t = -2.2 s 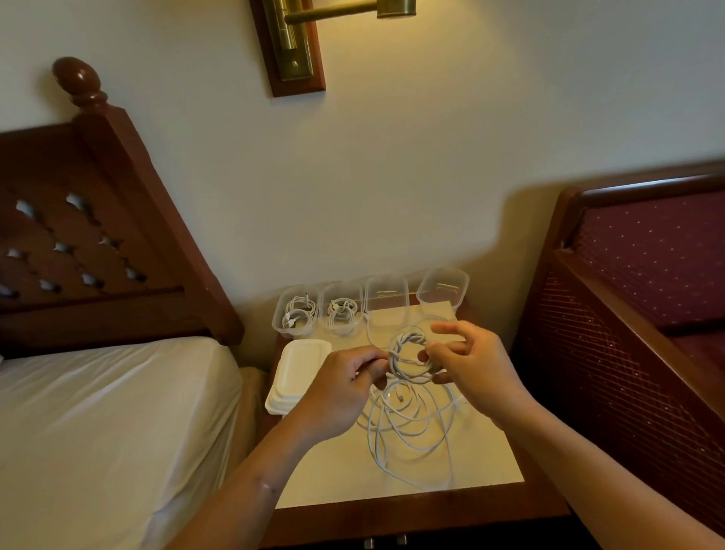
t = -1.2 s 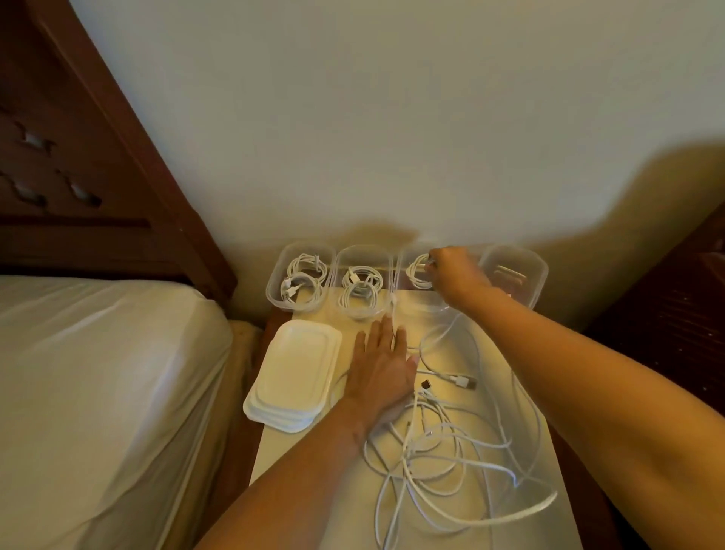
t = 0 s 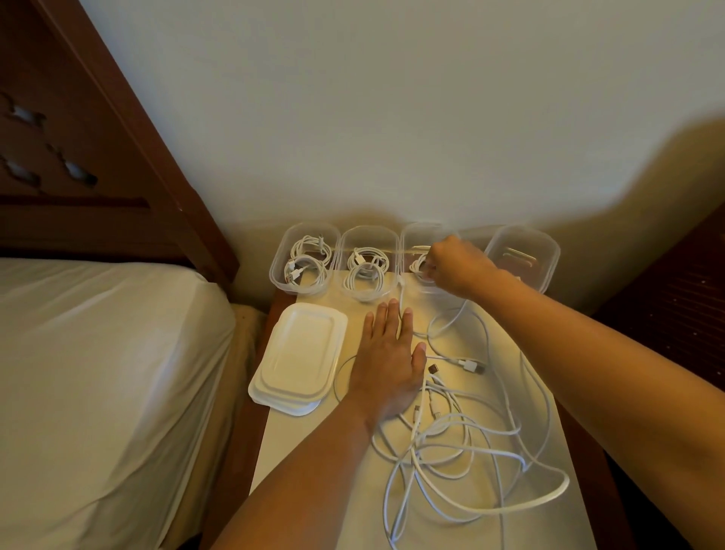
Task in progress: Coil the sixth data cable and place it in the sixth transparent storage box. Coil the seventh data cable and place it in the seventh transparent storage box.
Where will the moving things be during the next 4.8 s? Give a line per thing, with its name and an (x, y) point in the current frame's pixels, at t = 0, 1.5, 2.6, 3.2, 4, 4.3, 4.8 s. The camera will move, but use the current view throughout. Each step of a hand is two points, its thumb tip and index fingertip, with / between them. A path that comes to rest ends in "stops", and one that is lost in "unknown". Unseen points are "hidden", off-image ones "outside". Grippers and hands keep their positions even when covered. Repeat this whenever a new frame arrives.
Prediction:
long white USB cable: (470, 459) (470, 459) outside hidden hidden hidden hidden
left hand: (421, 342)/(408, 305) (420, 342)/(420, 309) (310, 79)/(323, 115) (486, 67)/(414, 154) (562, 232)/(548, 310) (411, 118)/(395, 208) (536, 326)/(491, 367)
right hand: (431, 269)/(435, 273) (444, 255)/(444, 262) (570, 294)/(544, 328) (574, 360)/(559, 400) (493, 459)/(479, 388) (540, 405)/(521, 438) (547, 335)/(529, 379)

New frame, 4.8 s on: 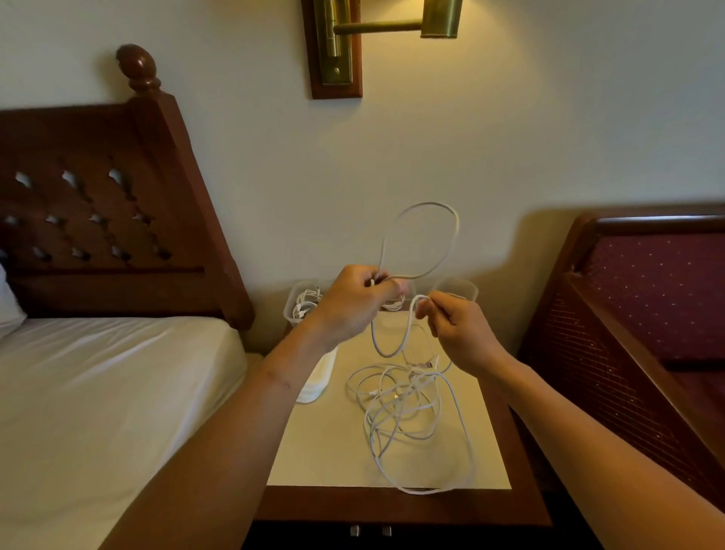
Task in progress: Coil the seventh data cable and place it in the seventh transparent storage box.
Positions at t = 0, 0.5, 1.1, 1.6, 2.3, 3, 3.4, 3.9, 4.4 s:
long white USB cable: (408, 284) (360, 259) (413, 288) (329, 251) (376, 305) (397, 416) outside (444, 475) (393, 468)
left hand: (404, 281)/(394, 301) (351, 223)/(355, 238) (404, 288)/(389, 297) (339, 239)/(325, 261) (391, 274)/(380, 293) (423, 437)/(385, 374) (433, 527)/(411, 429) (413, 362)/(416, 400) (392, 335)/(399, 367)
right hand: (427, 301)/(419, 319) (425, 334)/(418, 347) (418, 301)/(402, 306) (420, 326)/(412, 333) (394, 317)/(390, 322) (438, 442)/(437, 430) (470, 403)/(471, 385) (486, 338)/(428, 353) (394, 416)/(386, 412)

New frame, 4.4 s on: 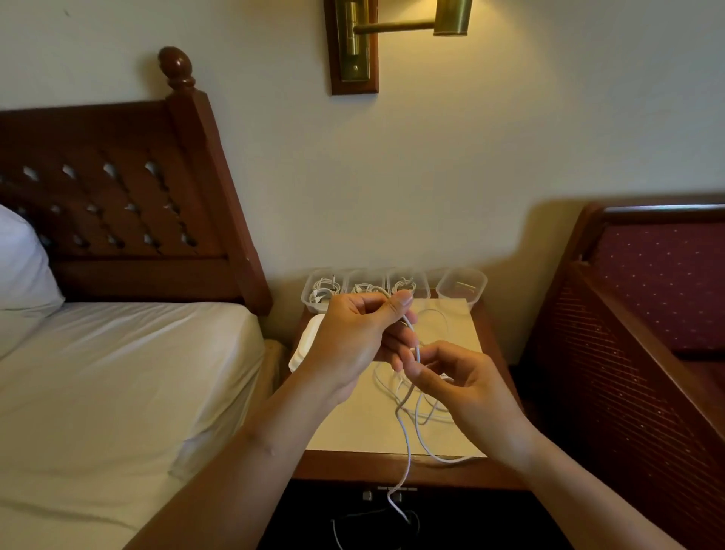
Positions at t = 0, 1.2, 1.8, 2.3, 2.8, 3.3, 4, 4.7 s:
long white USB cable: (406, 403) (410, 396) (441, 378) (426, 368) (426, 358) (421, 327) (419, 372) (422, 342)
left hand: (405, 295)/(411, 325) (411, 309)/(430, 304) (427, 342)/(429, 361) (437, 336)/(466, 377) (430, 310)/(468, 312) (427, 322)/(442, 319) (434, 337)/(466, 378) (434, 311)/(464, 314)
right hand: (407, 364)/(400, 363) (407, 378)/(407, 399) (412, 375)/(421, 391) (444, 338)/(447, 334) (434, 371)/(419, 399) (399, 392)/(400, 408) (436, 335)/(440, 332) (421, 374)/(404, 376)

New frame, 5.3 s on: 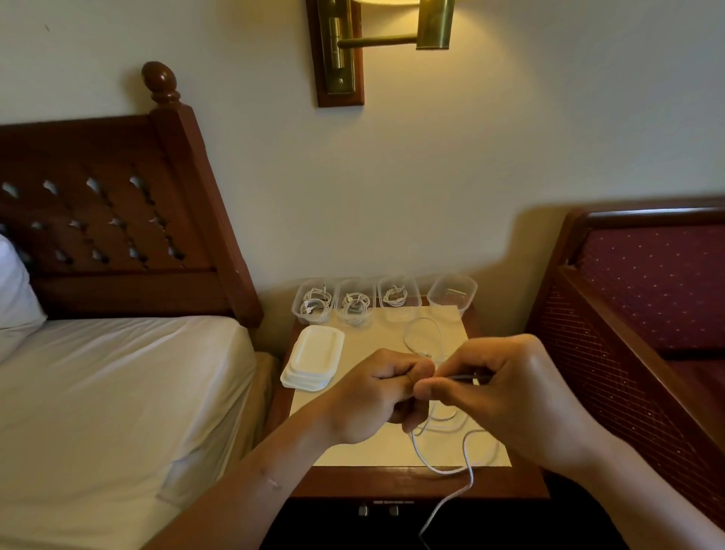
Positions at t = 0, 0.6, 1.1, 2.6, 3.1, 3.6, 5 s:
long white USB cable: (433, 391) (423, 372) (415, 355) (426, 375) (412, 324) (416, 391) (417, 329)
left hand: (428, 369)/(424, 409) (429, 345)/(455, 388) (417, 315)/(453, 323) (425, 330)/(472, 348) (425, 328)/(441, 338) (429, 355)/(458, 401) (426, 334)/(426, 352)
right hand: (421, 392)/(430, 388) (447, 337)/(433, 343) (413, 387)/(404, 403) (416, 365)/(414, 367) (399, 409)/(392, 420) (433, 370)/(436, 369) (408, 386)/(401, 398)

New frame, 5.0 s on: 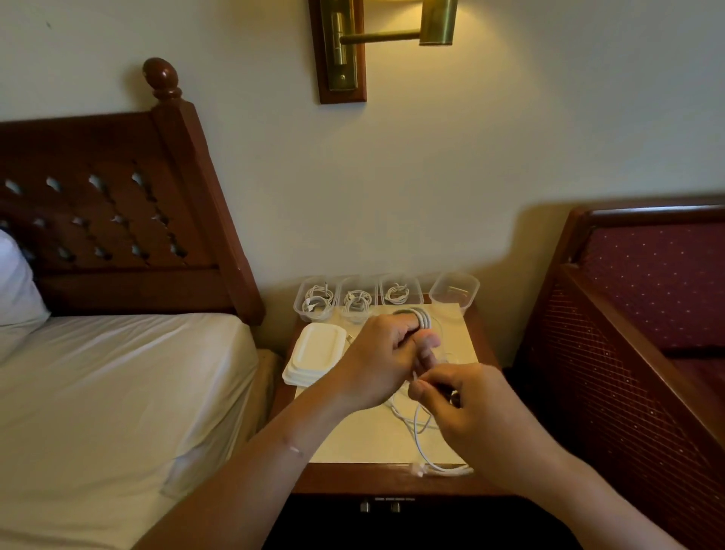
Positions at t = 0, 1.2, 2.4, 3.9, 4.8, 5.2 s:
long white USB cable: (419, 327) (404, 324) (416, 379) (441, 341) (446, 354) (432, 348)
left hand: (428, 332)/(428, 350) (401, 277)/(435, 295) (435, 367)/(461, 376) (429, 321)/(422, 298) (426, 316)/(429, 301) (419, 311)/(422, 301)
right hand: (410, 384)/(403, 396) (412, 371)/(390, 365) (439, 357)/(436, 353) (469, 314)/(468, 317) (476, 299)/(478, 291) (438, 339)/(425, 337)

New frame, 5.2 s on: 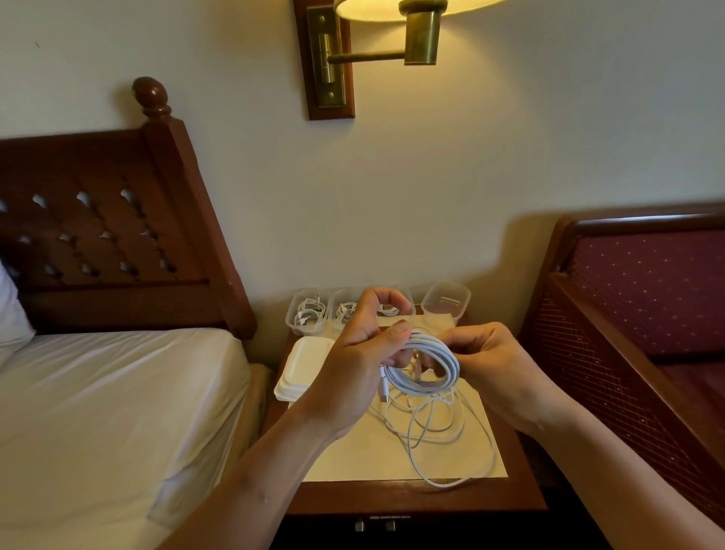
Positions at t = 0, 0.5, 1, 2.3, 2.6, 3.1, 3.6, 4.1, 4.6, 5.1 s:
long white USB cable: (421, 363) (420, 370) (426, 379) (430, 376) (433, 377) (441, 372) (425, 385) (436, 368) (436, 363) (430, 359)
left hand: (407, 327)/(410, 316) (406, 329)/(414, 320) (417, 337)/(428, 330) (416, 328)/(425, 327) (421, 333)/(431, 333) (432, 326)/(440, 321) (421, 330)/(429, 323) (416, 334)/(438, 335) (400, 350)/(398, 361) (428, 341)/(417, 339)
right hand: (427, 354)/(414, 352) (425, 365)/(426, 323) (433, 381)/(431, 336) (430, 378)/(432, 343) (443, 373)/(433, 360) (452, 339)/(472, 322) (435, 352)/(429, 342) (438, 348)/(433, 363) (439, 348)/(446, 360) (432, 330)/(430, 355)

